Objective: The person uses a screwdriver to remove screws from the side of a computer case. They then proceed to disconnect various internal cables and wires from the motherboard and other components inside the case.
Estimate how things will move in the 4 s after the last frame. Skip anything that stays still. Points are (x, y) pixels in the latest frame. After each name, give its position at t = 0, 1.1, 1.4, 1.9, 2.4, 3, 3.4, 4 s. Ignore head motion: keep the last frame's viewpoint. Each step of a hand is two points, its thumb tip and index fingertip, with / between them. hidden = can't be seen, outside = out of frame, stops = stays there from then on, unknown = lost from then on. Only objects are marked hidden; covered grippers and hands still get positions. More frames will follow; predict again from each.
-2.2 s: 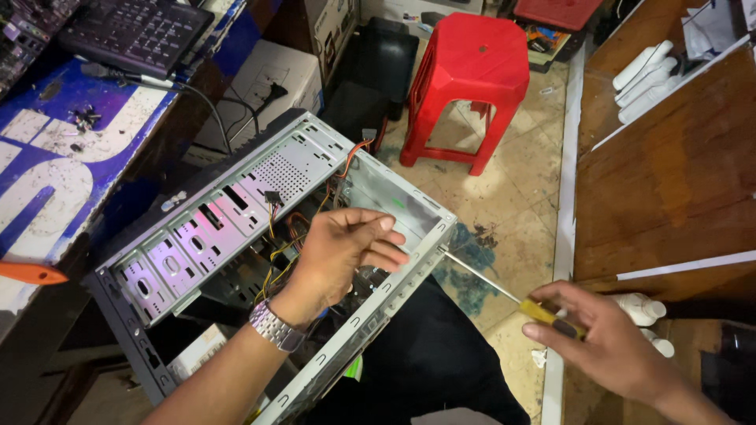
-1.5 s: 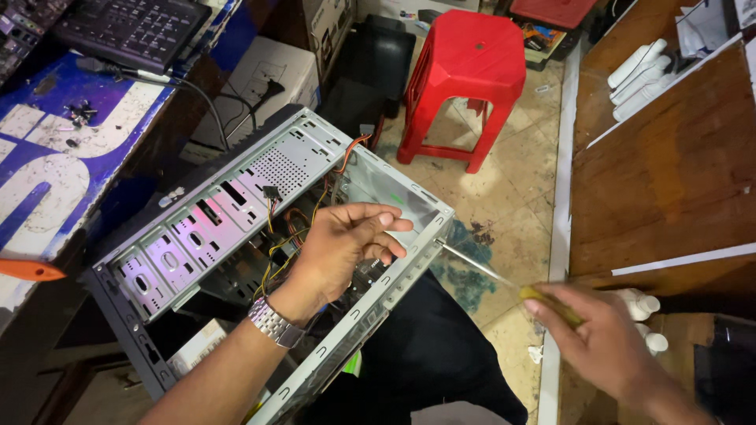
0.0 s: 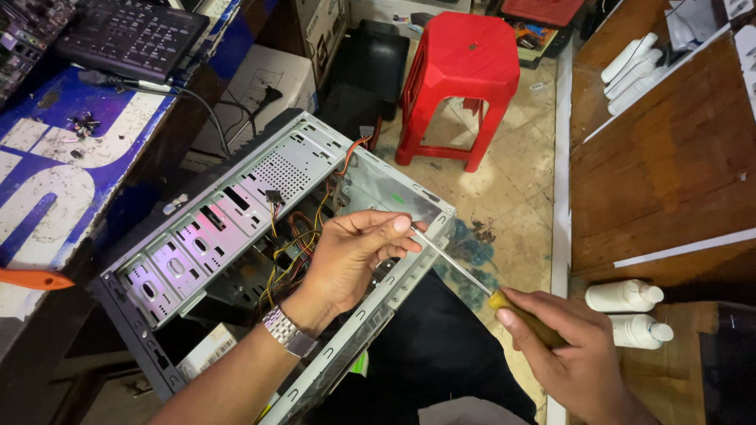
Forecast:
yellow-handled screwdriver: (489, 294) (479, 353) (479, 354) (477, 358) (484, 358) (487, 361) (446, 329) (492, 359)
left hand: (406, 227)/(412, 221) (381, 309)/(359, 300) (383, 309)/(360, 301) (379, 308)/(352, 289) (380, 302)/(357, 292) (402, 315)/(386, 269) (482, 411)/(464, 407) (504, 398)/(499, 382)
right hand: (502, 316)/(502, 291) (493, 375)/(492, 346) (490, 374)/(490, 348) (485, 382)/(485, 362) (501, 359)/(483, 379) (501, 354)/(482, 364) (523, 398)/(509, 361) (553, 405)/(551, 374)

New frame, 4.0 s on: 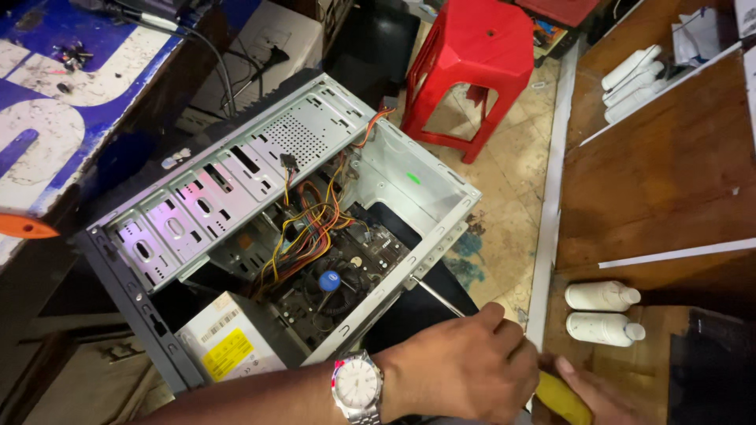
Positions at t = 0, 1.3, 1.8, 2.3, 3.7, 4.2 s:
yellow-handled screwdriver: (502, 348) (503, 359) (510, 357) (507, 357) (518, 335) (521, 261)
left hand: (526, 387)/(519, 372) (497, 363)/(489, 363) (509, 364)/(502, 364) (502, 367)/(491, 361) (431, 257)/(416, 260) (424, 263)/(421, 261)
right hand: (553, 397)/(552, 367) (526, 381)/(524, 379) (527, 389)/(532, 374) (535, 381)/(524, 372) (543, 360)/(520, 367) (486, 284)/(492, 288)

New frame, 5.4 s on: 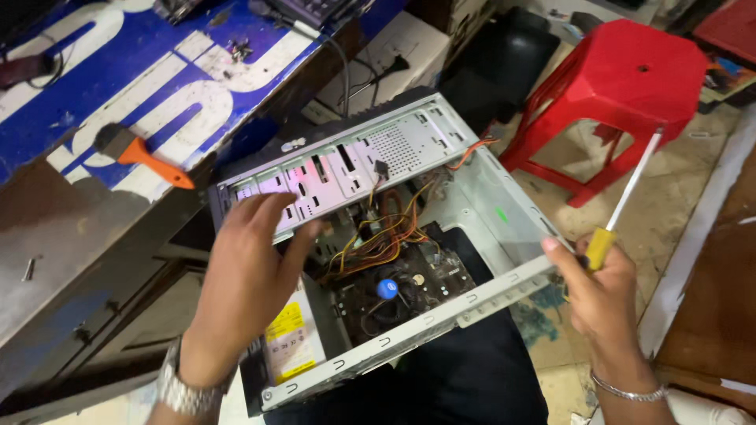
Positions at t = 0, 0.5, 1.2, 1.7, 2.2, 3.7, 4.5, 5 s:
yellow-handled screwdriver: (612, 224) (636, 266) (643, 307) hidden hidden (44, 131) (57, 173) (37, 207)
open computer case: (376, 250) (379, 266) (405, 269) hidden hidden (367, 258) stops
left hand: (317, 230)/(299, 204) (249, 286)/(237, 253) (251, 251)/(235, 226) (200, 107)/(205, 108) (240, 73)/(244, 70) (92, 155)/(136, 174) (58, 192)/(47, 182) (353, 283)/(329, 284)
right hand: (550, 244)/(574, 261) (568, 287)/(597, 308) (580, 313)/(609, 342) unknown

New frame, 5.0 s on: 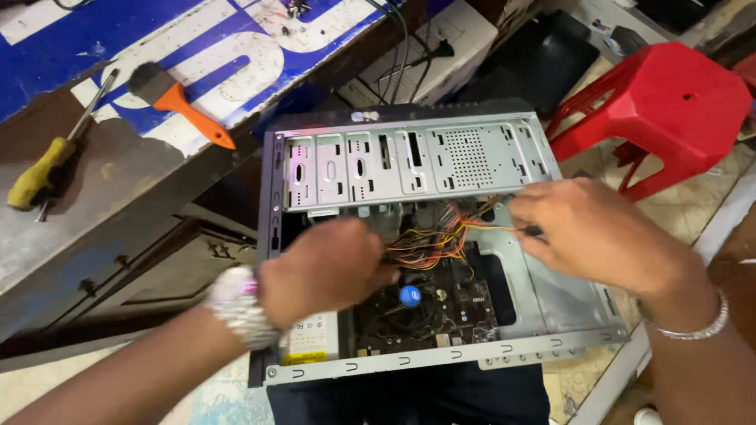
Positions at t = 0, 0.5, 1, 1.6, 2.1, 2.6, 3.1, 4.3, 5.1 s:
multicolored power cable bundle: (435, 242) (454, 246) (437, 232) (442, 214) (440, 219) (425, 186) (427, 201) (417, 224) (432, 244)
left hand: (395, 275)/(367, 272) (384, 264)/(393, 259) (404, 278)/(395, 267) (415, 276)/(416, 259) (422, 264)/(422, 253) (419, 213)/(406, 236) (413, 213)/(409, 235) (300, 136)/(272, 118) (413, 206)/(395, 198)
right hand: (523, 236)/(528, 244) (616, 229)/(626, 217) (451, 300)/(486, 279) (439, 271)/(426, 237) (444, 255)/(434, 233) (479, 221)/(477, 198) (492, 208)/(492, 196) (512, 201)/(494, 186) (501, 233)/(487, 228)

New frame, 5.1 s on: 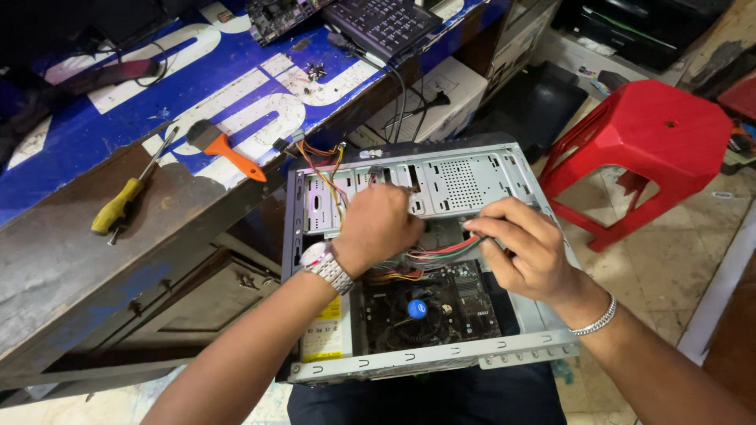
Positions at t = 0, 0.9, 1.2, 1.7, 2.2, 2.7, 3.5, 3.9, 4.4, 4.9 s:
multicolored power cable bundle: (431, 253) (416, 269) (418, 269) (429, 234) (467, 204) (426, 203) (410, 172) (411, 179) (415, 183) (420, 188)
left hand: (414, 222)/(399, 217) (395, 188)/(384, 190) (405, 183)/(395, 183) (275, 155)/(272, 156) (484, 242)/(457, 196) (420, 215)/(420, 228) (403, 179)/(394, 194) (409, 188)/(402, 199) (410, 190)/(408, 199) (417, 191)/(413, 205)
right hand: (480, 231)/(469, 226) (457, 248)/(442, 248) (455, 249)/(442, 248) (504, 192)/(493, 183) (498, 191)/(491, 173) (480, 253)/(468, 257) (418, 260)/(426, 251) (393, 224)/(414, 222) (437, 243)/(440, 234) (475, 245)/(460, 202)

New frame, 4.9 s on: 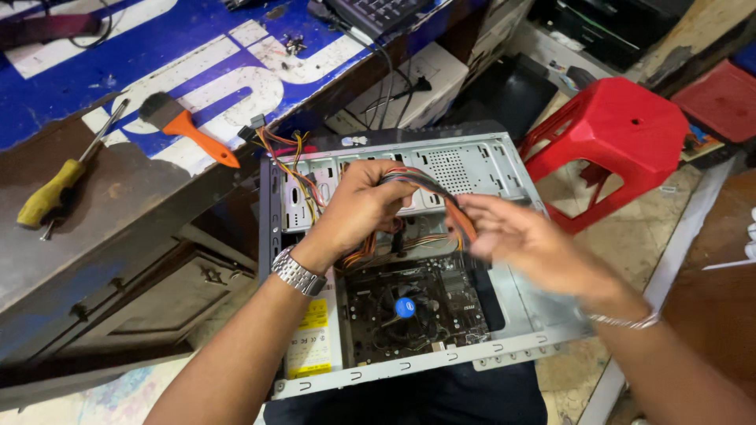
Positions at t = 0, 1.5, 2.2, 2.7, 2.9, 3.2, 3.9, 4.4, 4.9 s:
multicolored power cable bundle: (419, 181) (460, 216) (478, 209) (533, 295) (539, 280) (493, 267) (518, 267) (485, 256) (519, 259)
left hand: (416, 184)/(413, 199) (442, 200)/(443, 238) (473, 225)/(463, 248) (522, 290)/(527, 274) (533, 282)/(511, 291) (502, 254)/(490, 287) (511, 279)/(488, 288) (471, 244)/(449, 272) (502, 293)/(514, 235)
right hand: (477, 242)/(459, 196) (533, 251)/(491, 229) (517, 235)/(525, 214) (553, 289)/(586, 323) (596, 250)/(584, 281) (503, 273)/(505, 248) (526, 310)/(545, 254) (523, 300)/(520, 287) (542, 279)/(538, 268)

